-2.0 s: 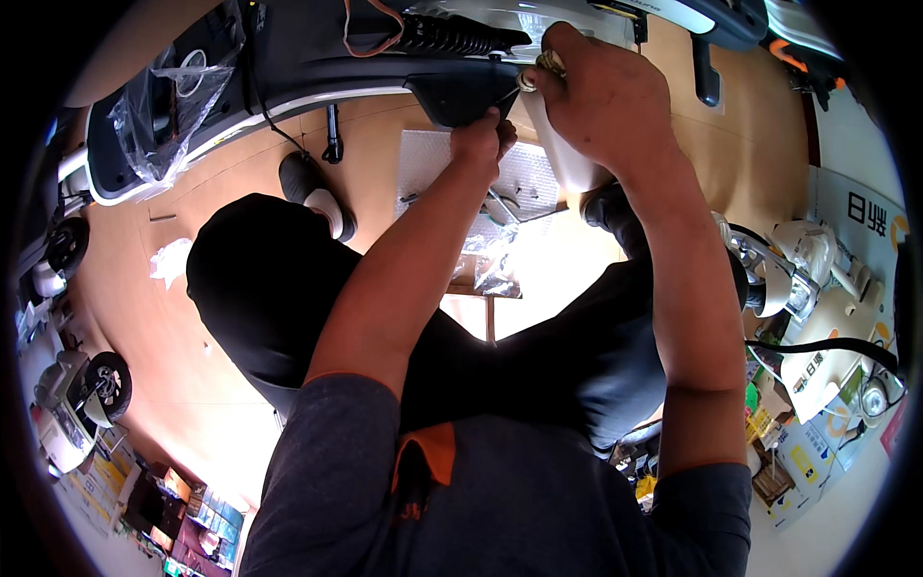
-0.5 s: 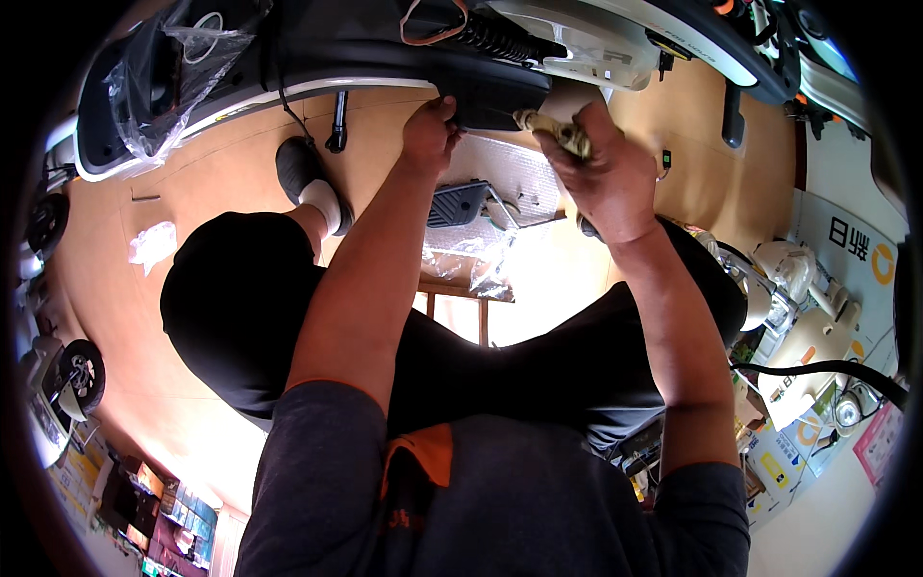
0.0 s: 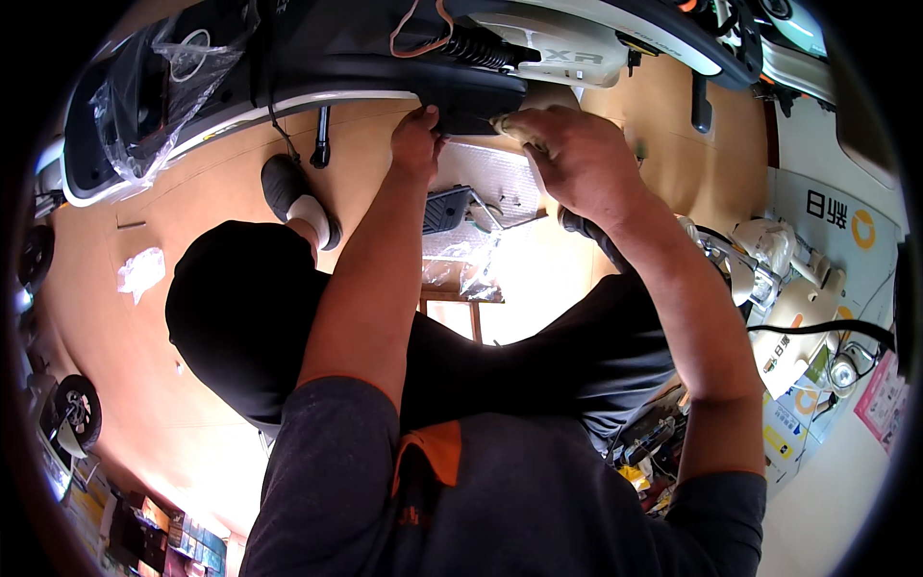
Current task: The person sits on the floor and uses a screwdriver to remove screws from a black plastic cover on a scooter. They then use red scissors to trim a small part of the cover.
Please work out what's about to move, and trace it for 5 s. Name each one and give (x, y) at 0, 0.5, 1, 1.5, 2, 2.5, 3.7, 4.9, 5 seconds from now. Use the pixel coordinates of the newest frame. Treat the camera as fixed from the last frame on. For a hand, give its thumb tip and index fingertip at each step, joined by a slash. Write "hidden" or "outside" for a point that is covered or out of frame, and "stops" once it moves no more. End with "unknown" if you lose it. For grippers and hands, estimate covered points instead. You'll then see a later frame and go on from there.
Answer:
black plastic footrest cover: (472, 104) (475, 104) (470, 100) (451, 99) (461, 100) stops
yellowish-handled screwdriver: (519, 130) (526, 161) (560, 161) (597, 150) (590, 128) (590, 131) (578, 136) (561, 95) (564, 89)
left hand: (433, 106)/(435, 102) (431, 106)/(434, 103) (434, 107)/(443, 112) (426, 109)/(432, 117) (428, 85)/(436, 93) (463, 260)/(440, 249) (478, 267)/(459, 256) (489, 273)/(473, 255) (491, 268)/(476, 251)
right hand: (533, 143)/(522, 120) (512, 173)/(515, 153) (551, 173)/(558, 149) (593, 154)/(608, 147) (581, 131)/(591, 120) (586, 128)/(600, 117) (575, 140)/(590, 126) (560, 94)/(570, 72) (573, 79)/(590, 66)

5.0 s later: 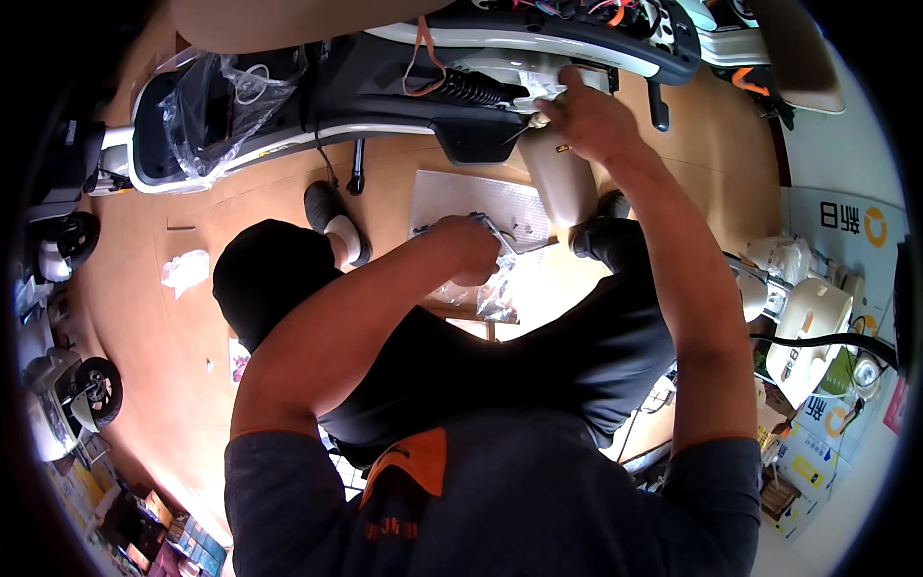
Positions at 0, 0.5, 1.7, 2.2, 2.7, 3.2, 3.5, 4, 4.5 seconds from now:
yellowish-handled screwdriver: (544, 115) (555, 107) (530, 110) (533, 110) (533, 109) (539, 119) (531, 111) (548, 123) (536, 175)
left hand: (493, 271)/(481, 259) (485, 214)/(476, 201) (469, 139)/(467, 136) (463, 138)/(460, 132) (475, 137)/(477, 141) (474, 139)/(480, 144) (491, 150)/(487, 140) (498, 150)/(496, 144) (493, 139)/(489, 137)
right hand: (549, 105)/(564, 93) (542, 107)/(561, 73) (512, 130)/(520, 117) (512, 130)/(521, 114) (515, 128)/(523, 111) (513, 132)/(523, 118) (515, 130)/(522, 120) (526, 140)/(532, 130) (543, 210)/(538, 203)

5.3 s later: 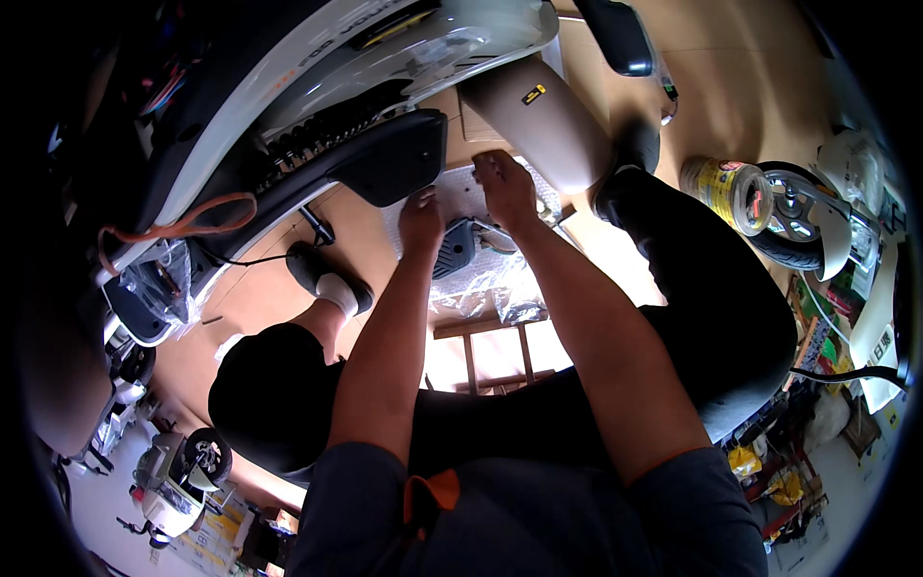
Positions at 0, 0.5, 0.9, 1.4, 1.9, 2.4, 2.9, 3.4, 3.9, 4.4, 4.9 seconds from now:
black plastic footrest cover: (395, 157) (396, 184) (326, 439) (278, 560) (245, 461) (314, 530) outside outside outside outside outside
left hand: (432, 194)/(434, 184) (363, 194)/(380, 187) (245, 375)/(289, 313) (276, 455)/(264, 448) (298, 432)/(295, 420) (392, 497)/(377, 474) (473, 573)/(485, 573) outside outside outside outside
right hand: (478, 159)/(480, 161) (433, 163)/(443, 160) (402, 226)/(370, 157) (476, 423)/(449, 376) (620, 386)/(602, 374) outside/(471, 571) outside outside outside outside outside

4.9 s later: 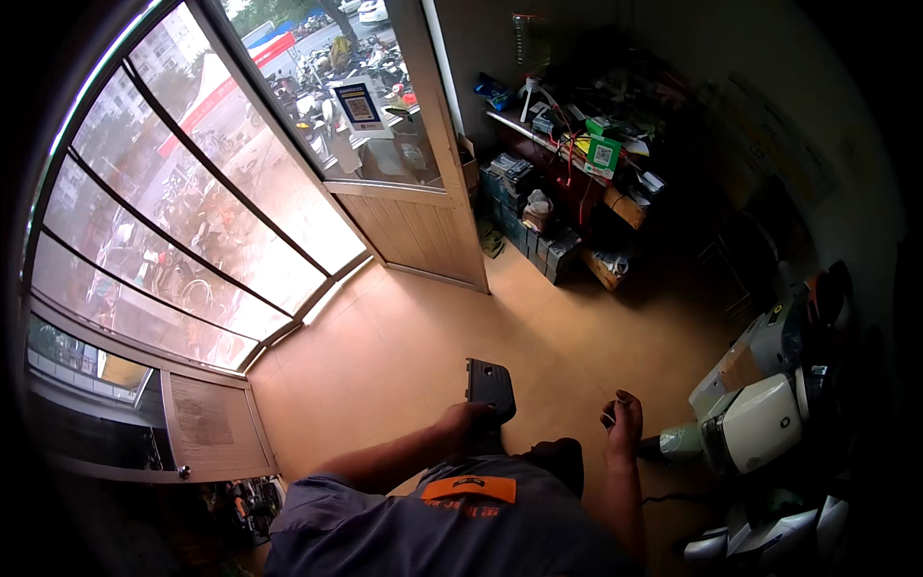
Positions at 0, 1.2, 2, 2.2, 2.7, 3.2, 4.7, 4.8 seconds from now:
black plastic footrest cover: (490, 389) (558, 232) (618, 190) (618, 214) (603, 306) (602, 304) (633, 366) (639, 362)
red-handled scissors: hidden (602, 169) (644, 197) (640, 212) (591, 285) (594, 264) (635, 280) (637, 280)
left hand: (488, 406)/(491, 414) (569, 238)/(570, 246) (639, 197)/(625, 197) (645, 223)/(630, 222) (629, 299)/(602, 296) (628, 294)/(609, 295) (647, 337)/(635, 343) (647, 338)/(636, 345)
right hand: (619, 400)/(618, 393) (611, 182)/(620, 187) (657, 182)/(656, 183) (637, 193)/(637, 197) (605, 282)/(597, 299) (600, 254)/(586, 261) (652, 292)/(653, 292) (656, 291)/(647, 291)

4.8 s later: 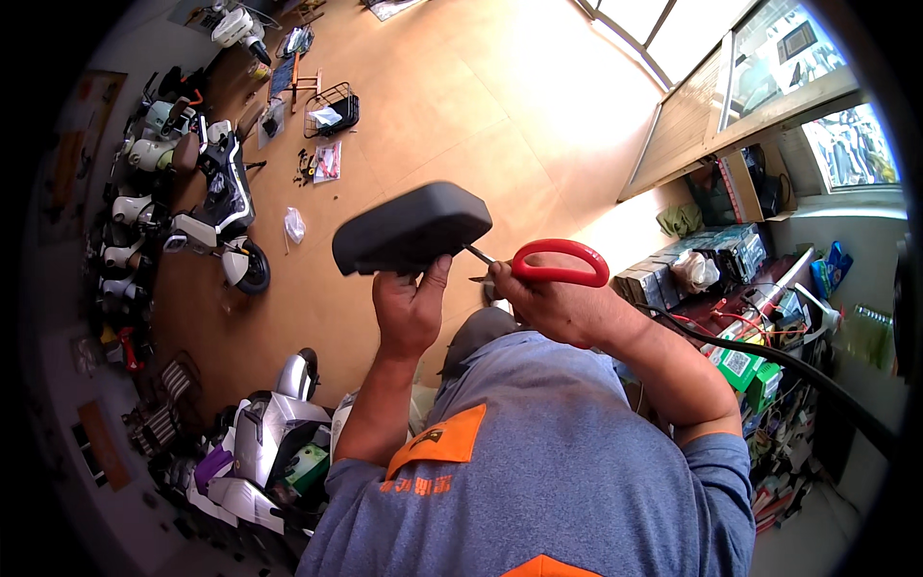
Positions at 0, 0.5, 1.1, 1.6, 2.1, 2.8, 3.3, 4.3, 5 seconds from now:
black plastic footrest cover: (412, 231) (407, 243) (402, 255) (426, 282) (436, 270) (410, 229) (287, 212) (222, 215) (203, 133)
red-handled scissors: (528, 267) (520, 287) (520, 292) (540, 314) (559, 320) (506, 259) (378, 185) (227, 139) (224, 77)
left hand: (443, 255)/(440, 239) (446, 272)/(443, 248) (440, 282)/(442, 259) (467, 297)/(470, 278) (483, 279)/(481, 259) (445, 242)/(447, 227) (306, 207)/(306, 198) (222, 214)/(226, 211) (200, 135)/(206, 130)
right hand: (497, 283)/(511, 285) (484, 272)/(500, 328) (489, 295)/(506, 322) (506, 299)/(517, 344) (528, 283)/(524, 335) (473, 243)/(477, 289) (355, 183)/(366, 217) (221, 150)/(230, 153) (215, 89)/(221, 91)

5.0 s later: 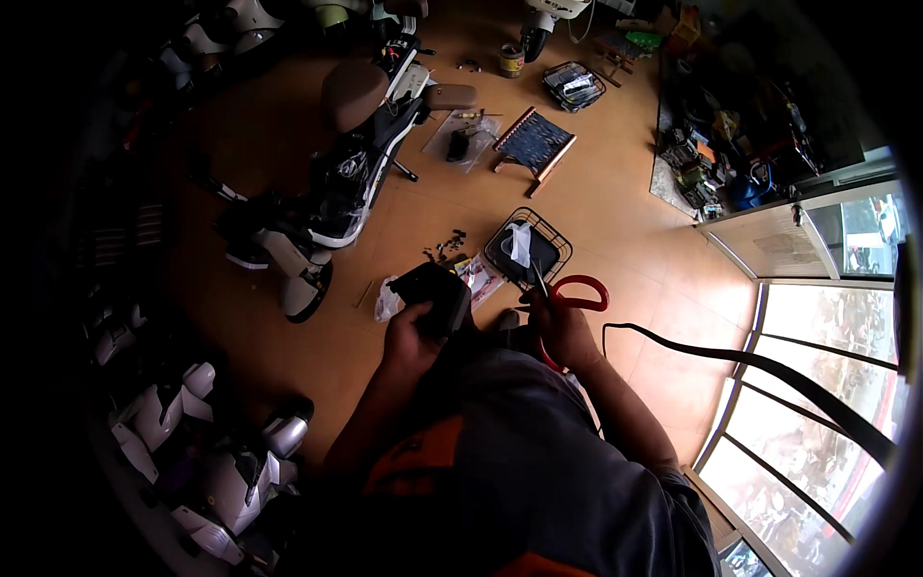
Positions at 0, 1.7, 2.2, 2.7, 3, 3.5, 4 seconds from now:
black plastic footrest cover: (431, 296) (412, 79) (467, 108) (444, 124) (424, 117) (434, 100) (428, 90)
red-handled scissors: (560, 300) (418, 49) (480, 89) (459, 107) (452, 93) (450, 73) (450, 67)
left hand: (426, 298)/(440, 290) (418, 78)/(424, 80) (471, 111)/(471, 116) (451, 128)/(449, 131) (436, 114)/(434, 116) (449, 99)/(442, 95) (447, 91)/(441, 89)
right hand: (532, 300)/(528, 298) (420, 51)/(417, 53) (480, 86)/(477, 88) (462, 104)/(469, 106) (450, 103)/(448, 106) (447, 87)/(436, 89) (443, 78)/(434, 84)

